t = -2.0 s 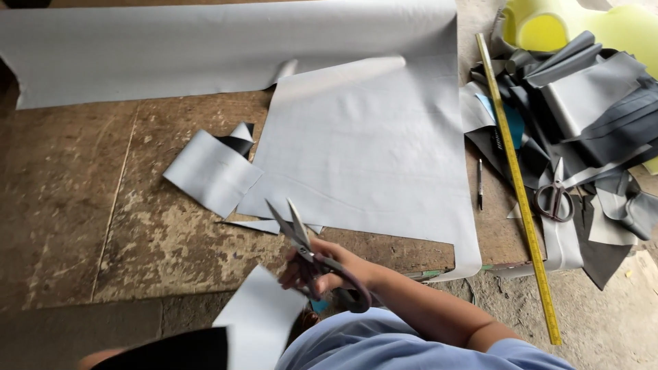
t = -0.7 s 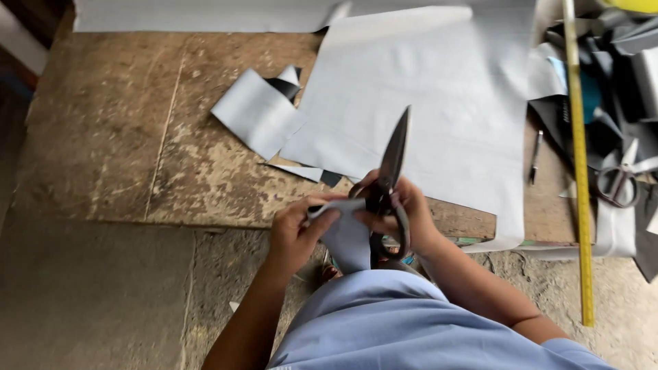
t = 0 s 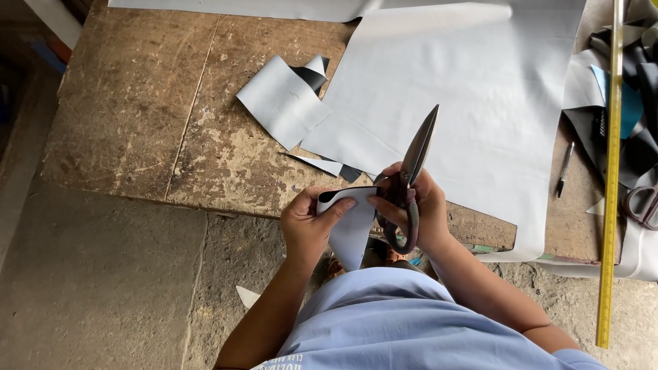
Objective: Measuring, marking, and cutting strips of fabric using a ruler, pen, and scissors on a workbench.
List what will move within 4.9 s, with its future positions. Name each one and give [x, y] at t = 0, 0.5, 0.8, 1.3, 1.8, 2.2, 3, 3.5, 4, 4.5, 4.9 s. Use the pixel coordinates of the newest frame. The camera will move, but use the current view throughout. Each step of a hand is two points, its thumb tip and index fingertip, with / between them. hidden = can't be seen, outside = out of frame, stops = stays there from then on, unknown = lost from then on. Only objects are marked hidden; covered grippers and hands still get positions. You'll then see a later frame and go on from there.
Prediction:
large scissors with maroon handles: [406, 185] [422, 185] [426, 186] [438, 193] [418, 220] [419, 222] [367, 214] [323, 292] [394, 197] [428, 186] [436, 191]
dark grey fabric strip with light backing: [352, 221] [358, 220] [361, 219] [364, 222] [355, 243] [363, 261] [347, 239] [304, 246] [250, 229] [375, 227] [371, 226]
left hand: [351, 202]/[336, 196] [354, 204]/[341, 188] [341, 199]/[339, 191] [346, 197]/[350, 189] [362, 206]/[367, 210] [384, 221]/[383, 229] [326, 212]/[332, 207] [278, 267]/[280, 258] [219, 213]/[204, 206] [369, 221]/[363, 208] [346, 210]/[348, 201]
right hand: [372, 201]/[387, 175] [384, 198]/[400, 173] [390, 197]/[408, 174] [394, 203]/[414, 179] [393, 243]/[399, 206] [402, 249]/[411, 209] [355, 229]/[354, 196] [332, 320]/[303, 299] [381, 228]/[372, 187] [385, 205]/[406, 177] [391, 206]/[416, 179]

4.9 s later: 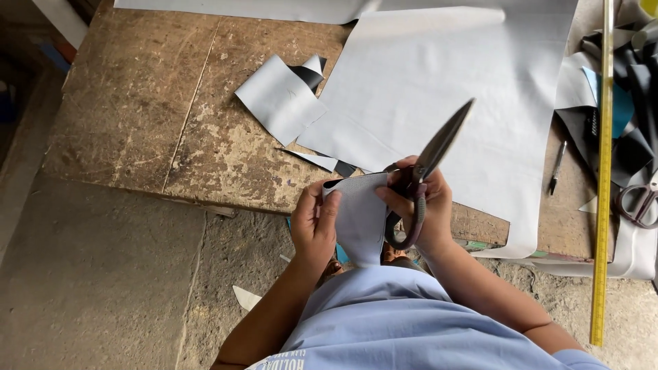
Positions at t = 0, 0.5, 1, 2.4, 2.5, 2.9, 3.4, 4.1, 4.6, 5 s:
large scissors with maroon handles: [419, 177] [421, 181] [408, 207] [517, 193] stops
dark grey fabric strip with light backing: [360, 216] [359, 217] [365, 236] [425, 66] [434, 96] [406, 115] [412, 123] [409, 143] stops
long yellow ruler: [605, 164] [605, 164] [605, 164] [605, 164] [605, 164] [644, 78] [618, 91] [450, 107] [454, 109] [461, 117]
black and silver pen: [557, 168] [557, 168] [557, 168] [563, 152] [552, 155] [613, 181] [599, 209] [458, 235] [465, 243] [467, 241]
left hand: [333, 195]/[334, 187] [328, 197]/[332, 188] [370, 200]/[372, 200] [435, 155]/[434, 156] [452, 185]/[443, 182] [424, 218]/[425, 183] [443, 209]/[442, 190] [407, 125]/[399, 96] [407, 118]/[398, 89] [406, 119]/[398, 90]
right hand: [376, 192]/[400, 165] [380, 193]/[405, 168] [392, 232]/[398, 194] [544, 164]/[552, 161] [546, 169]/[550, 162] [581, 184]/[613, 191] [573, 214]/[589, 217] [443, 248]/[455, 237] [448, 254]/[462, 246] [449, 252]/[461, 245]

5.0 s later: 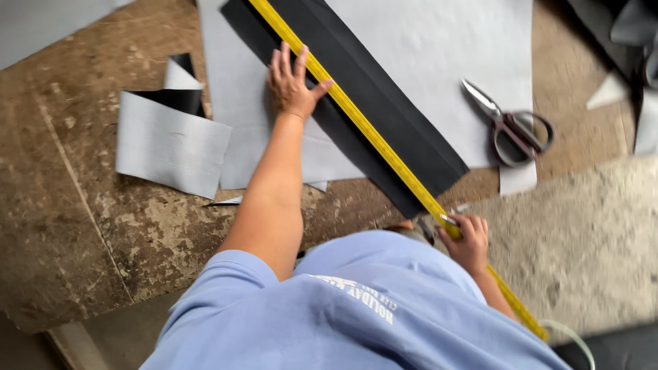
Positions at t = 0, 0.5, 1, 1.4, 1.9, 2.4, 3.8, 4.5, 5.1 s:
dark grey fabric strip with light backing: [355, 92] [355, 92] [355, 92] [355, 92] [355, 92] [355, 92] [459, 53] [445, 36] [445, 36]
black fabric strip with light backing: [173, 139] [173, 139] [173, 139] [173, 139] [173, 139] [173, 139] [173, 139] [289, 141] [263, 141]
long yellow ruler: [382, 146] [383, 141] [375, 133] [359, 120] [350, 109] [366, 122] [601, 178] [452, 70] [325, 150]
black and silver pen: [452, 221] [467, 219] [480, 148] [349, 8] outside [440, 193] [649, 21] [490, 109] [321, 159]
left hand: [333, 81]/[303, 45] [332, 79]/[302, 44] [333, 81]/[300, 44] [331, 84]/[297, 48] [333, 87]/[297, 47] [336, 81]/[304, 47] [316, 45]/[303, 19] [155, 139]/[131, 131] [322, 242]/[326, 243]
right hand: [438, 228]/[449, 215] [446, 221]/[458, 212] [474, 169]/[480, 143] [336, 15]/[337, 18] outside [430, 181]/[424, 184] outside/[653, 5] [465, 114]/[482, 101] [330, 164]/[330, 154]

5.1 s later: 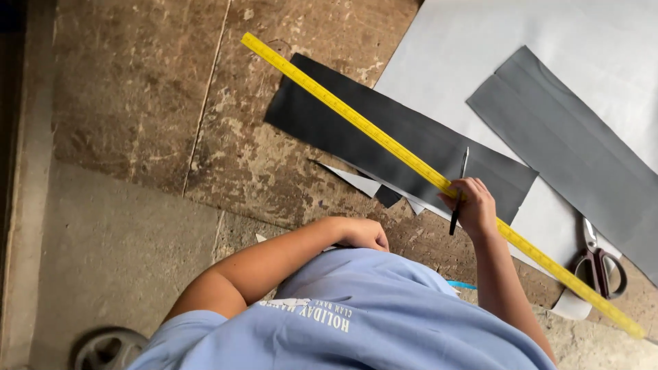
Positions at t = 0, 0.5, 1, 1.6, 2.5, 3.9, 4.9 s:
long yellow ruler: [437, 180] [462, 190] [480, 198] [486, 203] [457, 179] [463, 186] [483, 194]
black and silver pen: [460, 190] [476, 194] [493, 199] [499, 205] [477, 187] [472, 189] [513, 208]
left hand: [391, 253]/[389, 256] [416, 272]/[415, 274] [443, 268]/[440, 266] [465, 258]/[463, 255] [352, 281]/[352, 278] [365, 277]/[360, 271] [384, 272]/[377, 266]
right hand: [441, 195]/[452, 188] [459, 198]/[470, 191] [476, 204]/[486, 198] [481, 207]/[491, 201] [460, 189]/[467, 183] [459, 193]/[462, 184] [496, 208]/[502, 201]

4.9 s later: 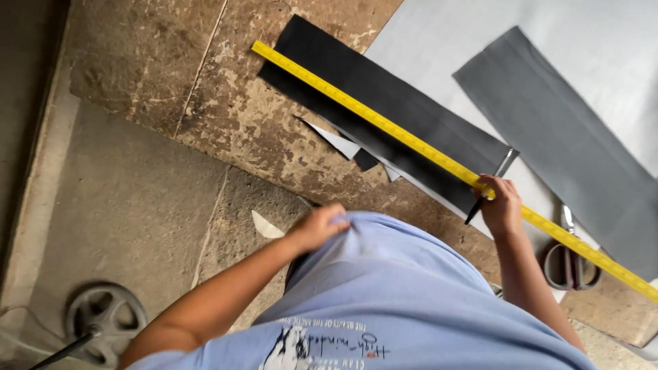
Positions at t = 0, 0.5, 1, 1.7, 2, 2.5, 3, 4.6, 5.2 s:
black fabric strip with light backing: [382, 115] [382, 115] [382, 115] [382, 115] [382, 115] [382, 115] [382, 115] hidden [354, 55]
long yellow ruler: [463, 173] [441, 168] [429, 159] [413, 161] [417, 157] [430, 163] [387, 134] [517, 161] [528, 162]
black and silver pen: [490, 188] [479, 192] [484, 196] [519, 237] [530, 222] [536, 186] [300, 36] [535, 232] [572, 203]
left hand: [348, 228]/[344, 224] [311, 85]/[283, 59] [310, 82]/[281, 60] [307, 85]/[277, 62] [307, 78]/[280, 58] [312, 85]/[286, 59] [309, 78]/[281, 57] unknown
right hand: [474, 188]/[480, 180] [467, 192]/[469, 183] [471, 193]/[476, 182] [508, 226]/[523, 221] [510, 217]/[523, 213] [520, 167]/[520, 164] [291, 36]/[287, 37] [515, 214]/[528, 219] [565, 188]/[571, 187]

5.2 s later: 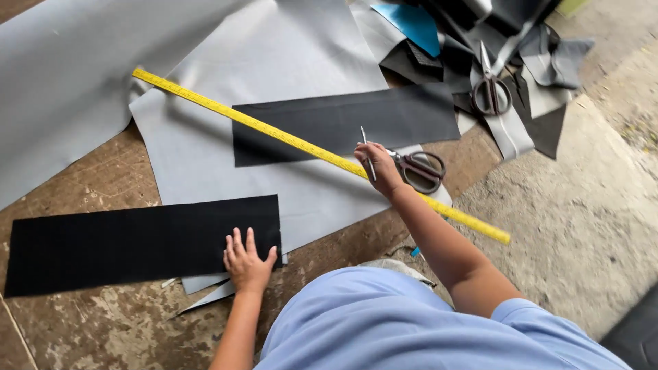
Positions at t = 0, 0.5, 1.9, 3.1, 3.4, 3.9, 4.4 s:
black fabric strip with light backing: [146, 245] [160, 233] [224, 287] [209, 279] [217, 277] [224, 281] [260, 269]
black and silver pen: [368, 154] [431, 57] [396, 79] [210, 222] [235, 221] [262, 242] [310, 246]
textured black trapezoid fabric piece: [424, 57] [424, 57] [361, 104] [91, 270] stops
left hand: [276, 246]/[250, 227] [258, 242]/[246, 229] [322, 320]/[309, 315] [195, 285]/[172, 268] [198, 284]/[174, 266] [210, 268]/[190, 247] [255, 265]/[242, 238]
right hand: [355, 153]/[357, 148] [410, 80]/[422, 64] [377, 86]/[391, 79] [199, 244]/[201, 228] [223, 242]/[230, 228] [250, 263]/[258, 249] [295, 269]/[307, 255]

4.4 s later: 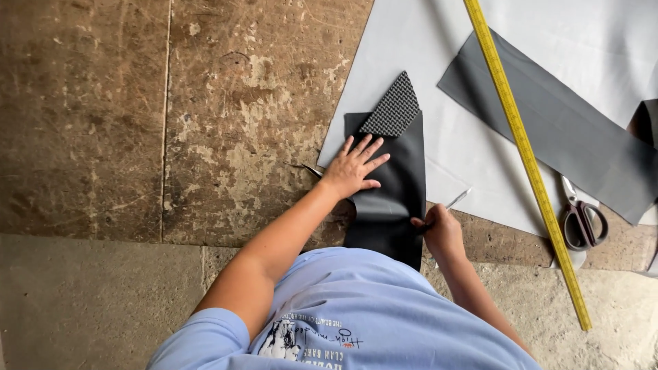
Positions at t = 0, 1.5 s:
black fabric strip with light backing: [389, 195] [381, 176]
black and silver pen: [442, 211] [406, 111]
textured black trapezoid fabric piece: [393, 109] [376, 115]
left hand: [380, 187]/[389, 156] [347, 121]/[345, 99]
right hand: [412, 218]/[430, 216] [391, 139]/[395, 121]

